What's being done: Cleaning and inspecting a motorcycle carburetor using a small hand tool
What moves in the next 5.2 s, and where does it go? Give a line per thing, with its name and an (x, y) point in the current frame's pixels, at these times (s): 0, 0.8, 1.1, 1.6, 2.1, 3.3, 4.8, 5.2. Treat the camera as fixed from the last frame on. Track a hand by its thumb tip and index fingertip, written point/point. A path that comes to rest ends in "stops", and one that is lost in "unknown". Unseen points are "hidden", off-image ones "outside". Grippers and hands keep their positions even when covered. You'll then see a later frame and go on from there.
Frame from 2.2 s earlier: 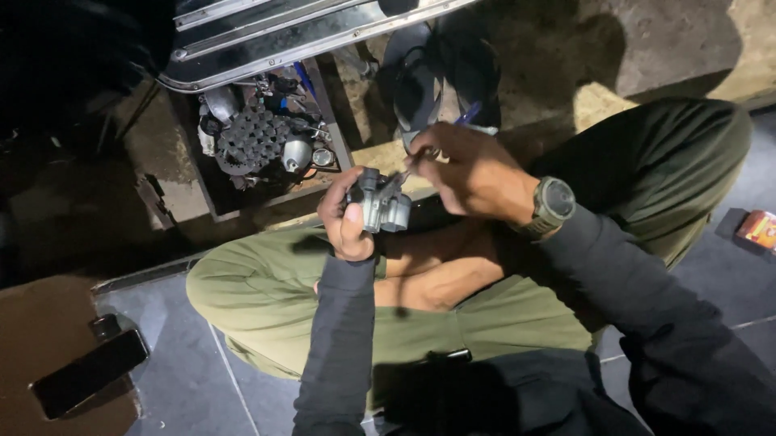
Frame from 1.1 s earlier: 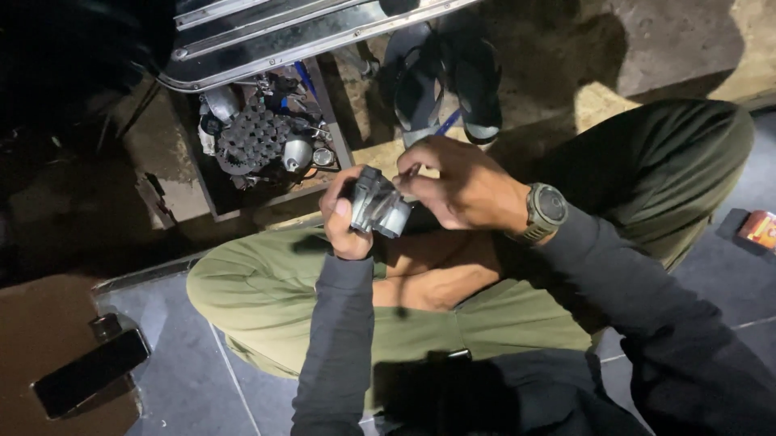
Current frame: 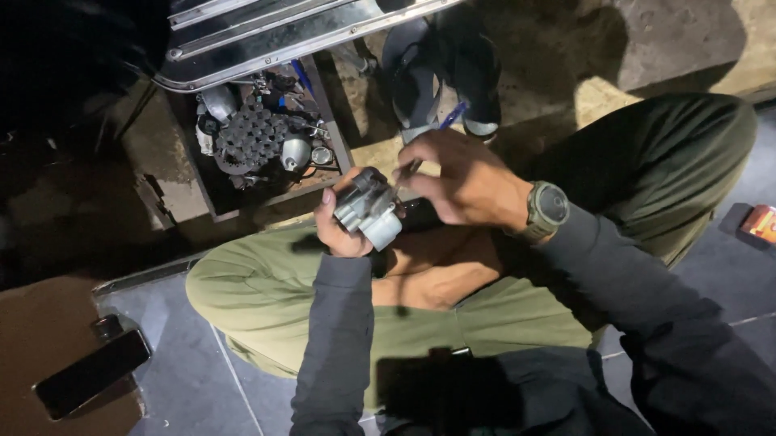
small blue-handled brush: (422, 154) (426, 146) (422, 162) (441, 145) (418, 172) (418, 169) (426, 147) (428, 150)
left hand: (323, 191)/(374, 178) (320, 194)/(366, 181) (331, 202)/(361, 185) (336, 205)/(364, 180) (344, 207)/(366, 179) (332, 204)/(357, 179) stops
right hand: (415, 179)/(405, 183) (422, 169)/(414, 164) (415, 182)/(410, 185) (438, 165)/(433, 163) (419, 193)/(414, 193) (428, 186)/(417, 187) (424, 163)/(415, 162) (421, 168)/(412, 168)

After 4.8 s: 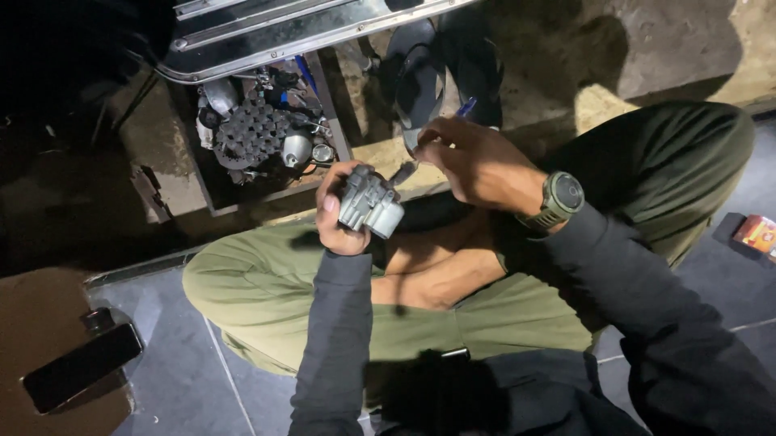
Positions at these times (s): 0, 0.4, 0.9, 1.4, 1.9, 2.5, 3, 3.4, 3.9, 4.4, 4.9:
small blue-handled brush: (433, 143) (435, 146) (427, 151) (424, 154) (430, 143) (433, 146) (430, 153) (434, 148) (426, 167) (436, 151) (425, 171)
right hand: (430, 159)/(421, 157) (427, 164)/(418, 164) (427, 167)/(411, 169) (430, 173)/(411, 181) (433, 157)/(417, 169) (428, 160)/(417, 169) (423, 173)/(412, 178) (426, 164)/(420, 170) (416, 183)/(413, 191) (424, 169)/(424, 173) (412, 185)/(410, 192)

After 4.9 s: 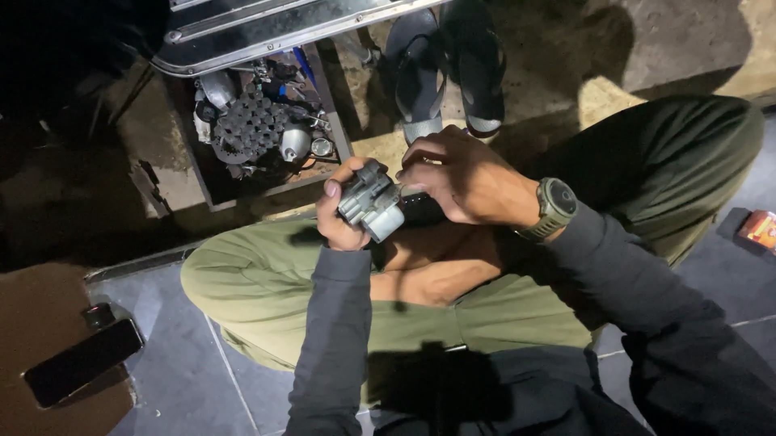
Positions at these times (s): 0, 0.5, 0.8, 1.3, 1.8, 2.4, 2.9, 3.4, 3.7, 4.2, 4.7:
small blue-handled brush: (426, 168) (434, 148) (434, 149) (425, 170) (434, 151) (434, 154) (428, 164) (436, 154) (430, 164) (427, 173) (436, 153)
right hand: (412, 183)/(410, 190) (422, 169)/(422, 174) (423, 170)/(418, 174) (409, 190)/(406, 196) (423, 168)/(420, 173) (418, 174)/(419, 180) (415, 184)/(414, 187) (422, 174)/(422, 178) (414, 183)/(412, 191) (417, 187)/(419, 195) (422, 172)/(428, 176)

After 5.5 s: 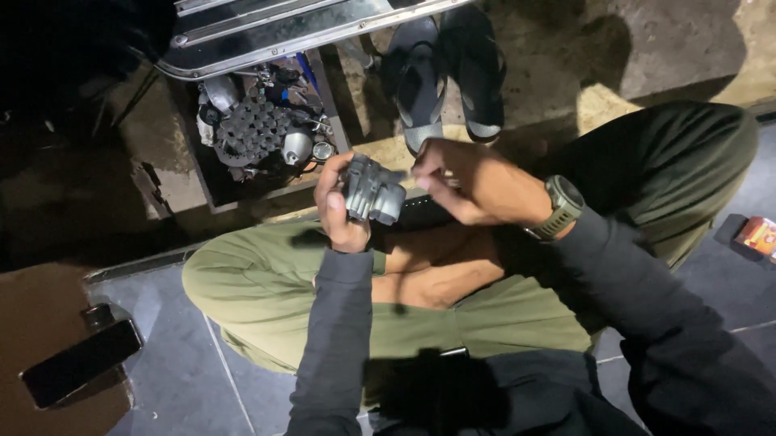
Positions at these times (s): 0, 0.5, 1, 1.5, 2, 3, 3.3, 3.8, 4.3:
small blue-handled brush: (445, 176) (446, 159) (447, 157) (442, 174) (436, 193) (445, 166) (445, 166) (437, 178) (436, 170)
left hand: (333, 196)/(356, 157) (336, 198)/(352, 157) (337, 198)/(352, 158) (337, 196)/(351, 157) (328, 195)/(346, 156) (330, 199)/(350, 158) (328, 196)/(351, 160) (333, 193)/(360, 158) (347, 198)/(374, 163)
right hand: (423, 184)/(425, 179) (431, 167)/(427, 159) (431, 161)/(430, 160) (424, 180)/(421, 179) (419, 197)/(417, 194) (425, 177)/(426, 176) (425, 176)/(425, 176) (414, 192)/(422, 186) (411, 203)/(421, 195)

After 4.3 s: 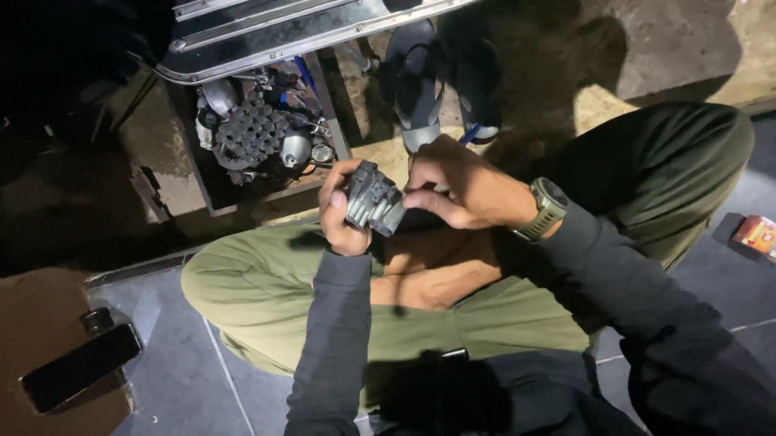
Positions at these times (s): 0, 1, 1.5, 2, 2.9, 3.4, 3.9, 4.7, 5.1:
gray metal carburetor: (375, 200) (377, 204) (375, 203) (375, 204) (377, 200) (376, 200) (376, 180) (370, 176) (368, 176)
small blue-handled brush: (433, 172) (445, 154) (438, 163) (436, 165) (436, 165) (440, 161) (431, 186) (419, 219) (420, 218)
left hand: (345, 200)/(371, 165) (341, 200)/(368, 171) (338, 198)/(364, 173) (338, 194)/(365, 171) (333, 184)/(372, 167) (335, 183)/(365, 163) (337, 157)/(357, 148) (325, 152)/(341, 157) (326, 154)/(342, 157)
right hand: (408, 204)/(418, 196) (411, 186)/(427, 173) (403, 198)/(415, 177) (404, 206)/(419, 187) (403, 206)/(417, 187) (406, 202)/(422, 184) (404, 222)/(409, 194) (404, 234)/(375, 217) (408, 237)/(379, 220)

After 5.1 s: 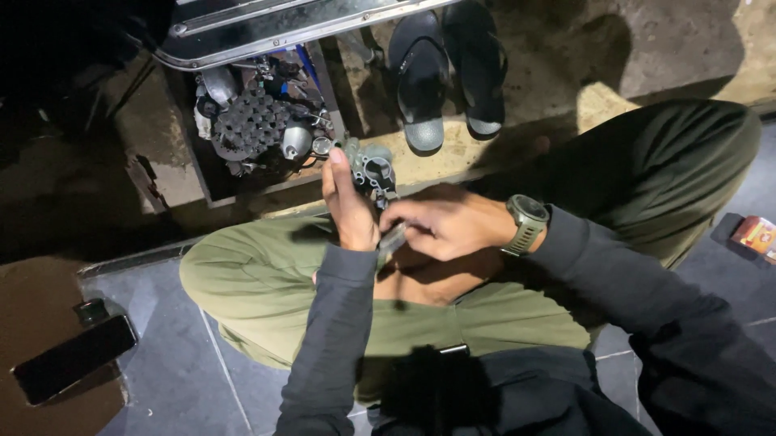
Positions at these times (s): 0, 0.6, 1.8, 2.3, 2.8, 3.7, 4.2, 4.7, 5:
gray metal carburetor: (371, 172) (381, 168) (365, 163) (365, 157) (372, 162) (372, 164) (375, 163) stops
small blue-handled brush: (423, 214) (443, 143) (438, 157) (435, 147) (441, 147) (436, 154) (441, 155) (444, 153) (448, 153)
left hand: (329, 149)/(345, 152) (343, 161)/(359, 144) (337, 150)/(339, 150) (350, 151)/(339, 144) (348, 152)/(352, 151) (339, 150)/(356, 147) (341, 152)/(356, 157) (340, 157)/(364, 134) (340, 156)/(363, 131)
right hand: (411, 234)/(382, 216) (422, 150)/(423, 132) (445, 162)/(427, 156) (456, 152)/(461, 139) (432, 154)/(431, 142) (425, 158)/(429, 150) (431, 158)/(432, 147) (433, 152)/(430, 150) (435, 156)/(434, 141)

